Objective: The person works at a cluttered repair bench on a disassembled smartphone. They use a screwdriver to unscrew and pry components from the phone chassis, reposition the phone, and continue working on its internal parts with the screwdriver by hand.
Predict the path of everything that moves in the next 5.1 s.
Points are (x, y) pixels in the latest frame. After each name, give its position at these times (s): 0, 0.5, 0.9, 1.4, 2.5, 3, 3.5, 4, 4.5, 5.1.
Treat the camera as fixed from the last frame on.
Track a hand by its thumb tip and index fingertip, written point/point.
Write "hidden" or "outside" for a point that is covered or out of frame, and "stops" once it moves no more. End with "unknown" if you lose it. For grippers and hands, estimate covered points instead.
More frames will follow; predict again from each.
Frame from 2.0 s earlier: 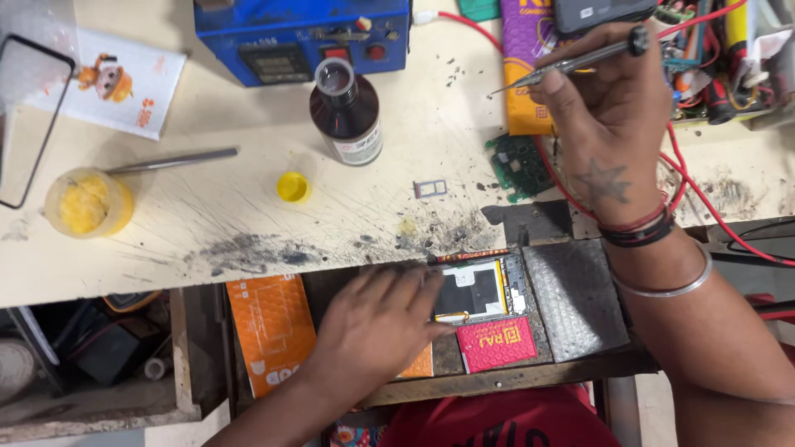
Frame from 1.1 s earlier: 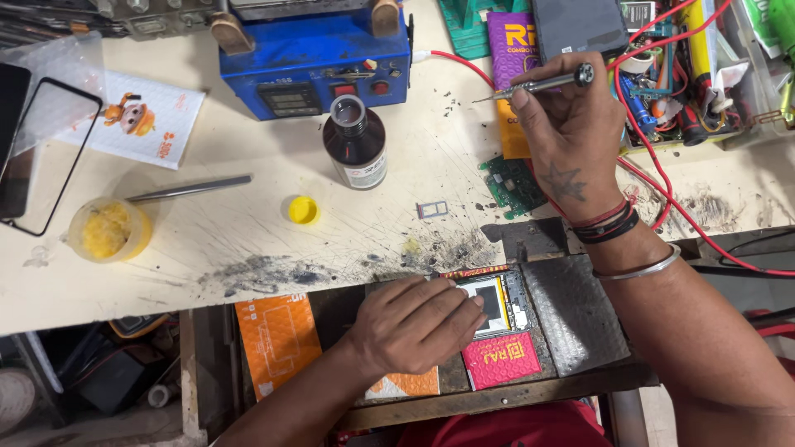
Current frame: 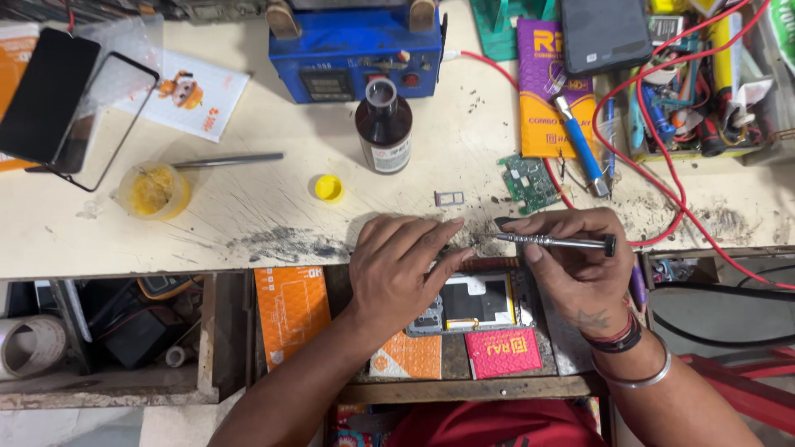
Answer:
silver precision screwdriver: (554, 241) (530, 230) (527, 231) (512, 224) (536, 319) (487, 281) (429, 271) (418, 282) (414, 266) (409, 261)
opened smartphone chassis: (467, 303) (467, 303) (467, 303) (467, 303) (467, 303) (452, 297) (425, 280) (426, 279) (427, 270) (426, 259)
left hand: (469, 251)/(458, 221) (452, 236)/(450, 221) (449, 233)/(443, 224) (443, 228)/(435, 218) (460, 345)/(452, 342) (405, 276)/(411, 262) (385, 261)/(388, 253) (387, 261)/(397, 251) (399, 251)/(405, 253) (398, 239)/(406, 236)
right hand: (530, 246)/(559, 230) (512, 242)/(538, 223) (508, 236)/(534, 219) (496, 233)/(521, 215) (526, 325)/(575, 295) (483, 290)/(510, 261) (429, 285)/(429, 246) (413, 300)/(410, 283) (417, 284)/(411, 264) (419, 269)/(406, 258)

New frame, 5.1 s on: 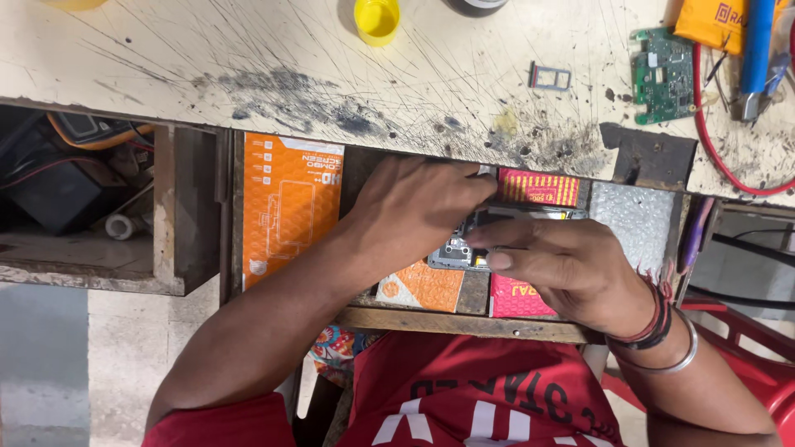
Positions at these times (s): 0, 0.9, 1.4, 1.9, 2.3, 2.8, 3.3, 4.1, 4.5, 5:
silver precision screwdriver: (491, 247) (492, 224) (496, 216) outside outside outside (729, 97) (615, 153) (611, 160) (606, 169)
opened smartphone chassis: (504, 238) (504, 225) (502, 217) (499, 211) (497, 209) (491, 203) stops
left hand: (467, 197)/(477, 192) (463, 185)/(473, 180) (464, 178)/(475, 174) (464, 167)/(468, 162) (471, 165)/(471, 158) (464, 155)/(458, 150) (503, 172)/(507, 121) (514, 160)/(512, 146) (516, 160)/(513, 148) (518, 168)/(513, 158)
right hand: (499, 259)/(494, 248) (491, 249)/(502, 222) (487, 239)/(502, 214) (758, 27)/outside outside outside (693, 96)/outside (600, 160)/(689, 133) (595, 168)/(677, 147) (588, 180)/(664, 162)

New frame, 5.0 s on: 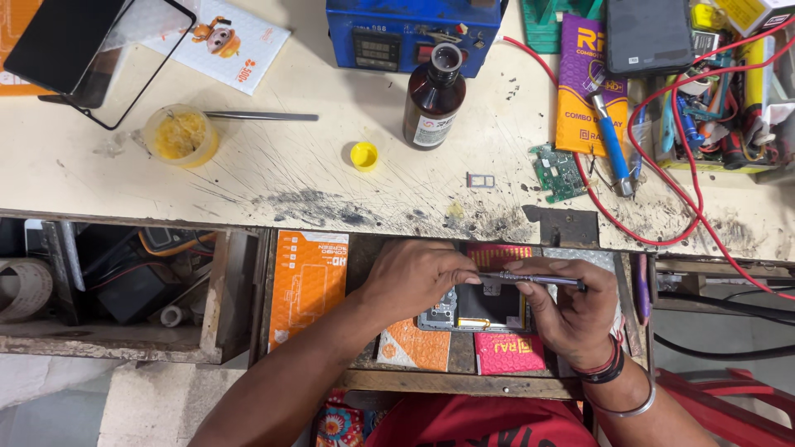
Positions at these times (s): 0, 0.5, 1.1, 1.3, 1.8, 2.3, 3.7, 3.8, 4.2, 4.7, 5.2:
silver precision screwdriver: (532, 277) (563, 274) (487, 269) (485, 269) (467, 265) (435, 261) (436, 240) (439, 236) (442, 236) (445, 230) (431, 222)
opened smartphone chassis: (479, 303) (479, 303) (478, 301) (476, 300) (473, 299) (468, 293) (470, 281) (468, 278) (470, 280) (471, 281) (465, 274)
left hand: (475, 279)/(473, 273) (460, 270)/(475, 258) (443, 262)/(458, 248) (442, 260)/(460, 247) (435, 253)/(455, 244) (414, 250)/(433, 239) (405, 238)/(413, 222) (417, 232)/(422, 201) (412, 242)/(422, 202) (414, 240)/(418, 210) (399, 235)/(414, 205)
right hand: (525, 284)/(562, 271) (543, 281)/(603, 260) (482, 277)/(516, 249) (479, 276)/(510, 248) (463, 272)/(484, 244) (444, 274)/(441, 251) (435, 253)/(436, 224) (437, 250)/(438, 222) (438, 250)/(440, 218) (443, 242)/(456, 196) (428, 234)/(445, 198)

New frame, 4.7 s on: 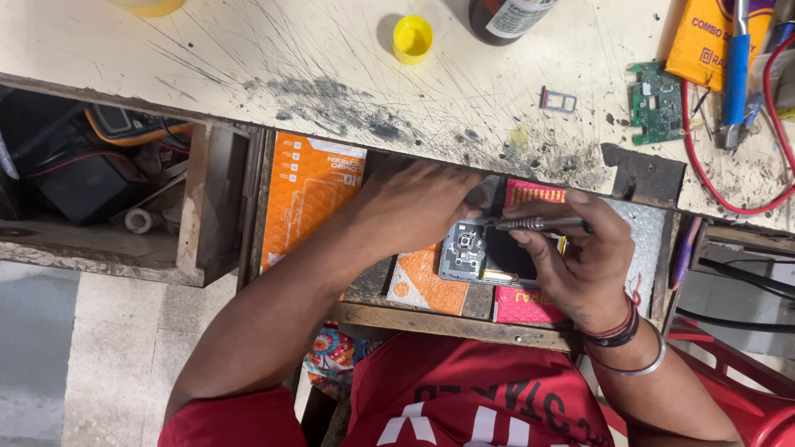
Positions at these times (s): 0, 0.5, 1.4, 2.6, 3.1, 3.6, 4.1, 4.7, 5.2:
silver precision screwdriver: (532, 223) (514, 208) (465, 204) (468, 198) (457, 200) (459, 207) (468, 217) (496, 223) (651, 197)
opened smartphone chassis: (512, 255) (506, 248) (501, 240) (507, 241) (505, 242) (509, 244) (517, 253) stops
left hand: (470, 213)/(477, 174) (456, 208)/(477, 171) (436, 227)/(453, 175) (436, 229)/(448, 178) (441, 231)/(450, 178) (442, 235)/(460, 175) (449, 241)/(462, 182) (447, 249)/(462, 188) (448, 236)/(460, 174)
right hand: (519, 232)/(567, 189) (500, 219)/(545, 186) (469, 218)/(477, 191) (457, 215)/(474, 180) (460, 216)/(466, 188) (460, 220)/(474, 189) (471, 234)/(478, 209) (490, 233)/(513, 199) (601, 206)/(733, 191)

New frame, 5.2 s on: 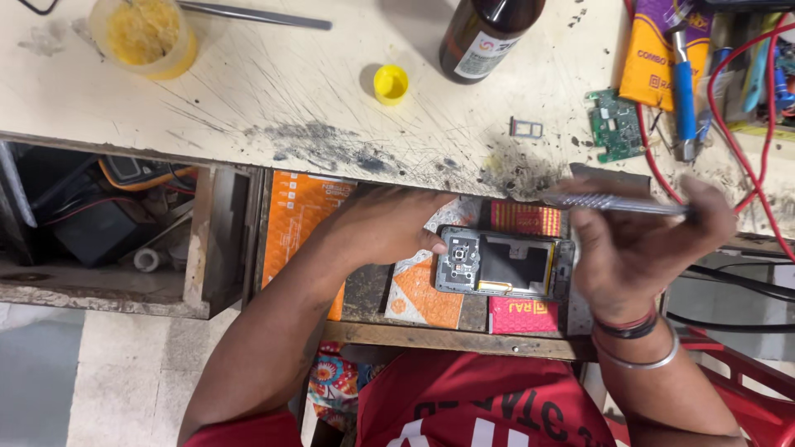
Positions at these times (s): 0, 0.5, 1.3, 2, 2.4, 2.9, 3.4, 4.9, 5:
silver precision screwdriver: (611, 202) (723, 9) outside (622, 216) (621, 220) (619, 231) (613, 227) (510, 281) (509, 285)
opened smartphone chassis: (504, 263) (510, 265) (512, 267) (534, 271) (534, 271) (534, 271) (524, 267) (506, 255) (506, 256)
left hand: (441, 251)/(449, 194) (446, 242)/(455, 194) (464, 237)/(449, 209) (537, 248)/(546, 212) (534, 241)/(533, 228) (533, 243)/(527, 233) (520, 244)/(521, 221) (479, 222)/(515, 197) (481, 226)/(507, 198)
right hand: (571, 213)/(677, 192) (692, 41)/outside (703, 19)/outside (603, 223)/(674, 197) (602, 227)/(671, 201) (594, 237)/(664, 214) (594, 232)/(667, 215) (511, 289)/(509, 281) (514, 303)/(506, 296)

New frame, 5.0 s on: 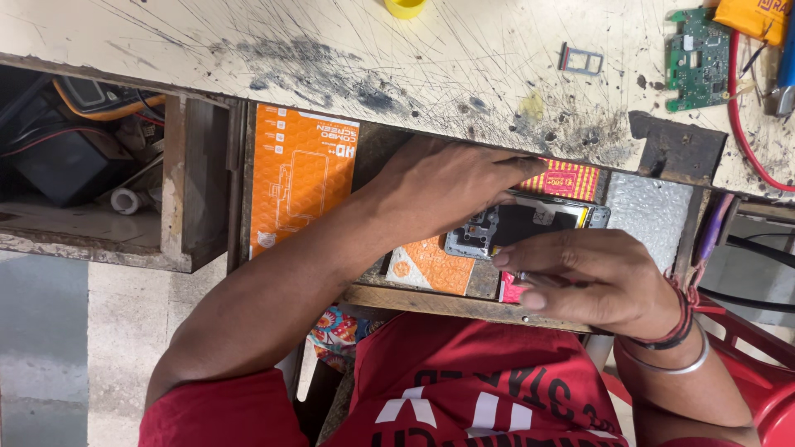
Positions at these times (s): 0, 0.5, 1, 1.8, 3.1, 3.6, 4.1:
silver precision screwdriver: (532, 276) (538, 268) (529, 268) (535, 260) outside outside outside
opened smartphone chassis: (527, 230) (527, 230) (528, 227) (536, 229) (529, 249) (542, 254) (545, 261)
left hand: (499, 191)/(535, 157) (492, 181)/(540, 152) (487, 181)/(538, 152) (494, 187)/(543, 156) (510, 219)/(535, 178) (518, 220)/(543, 179) (527, 228)/(551, 184)
right hand: (535, 296)/(527, 292) (521, 293)/(522, 283) (528, 288)/(523, 283) (527, 281)/(528, 273) outside outside outside

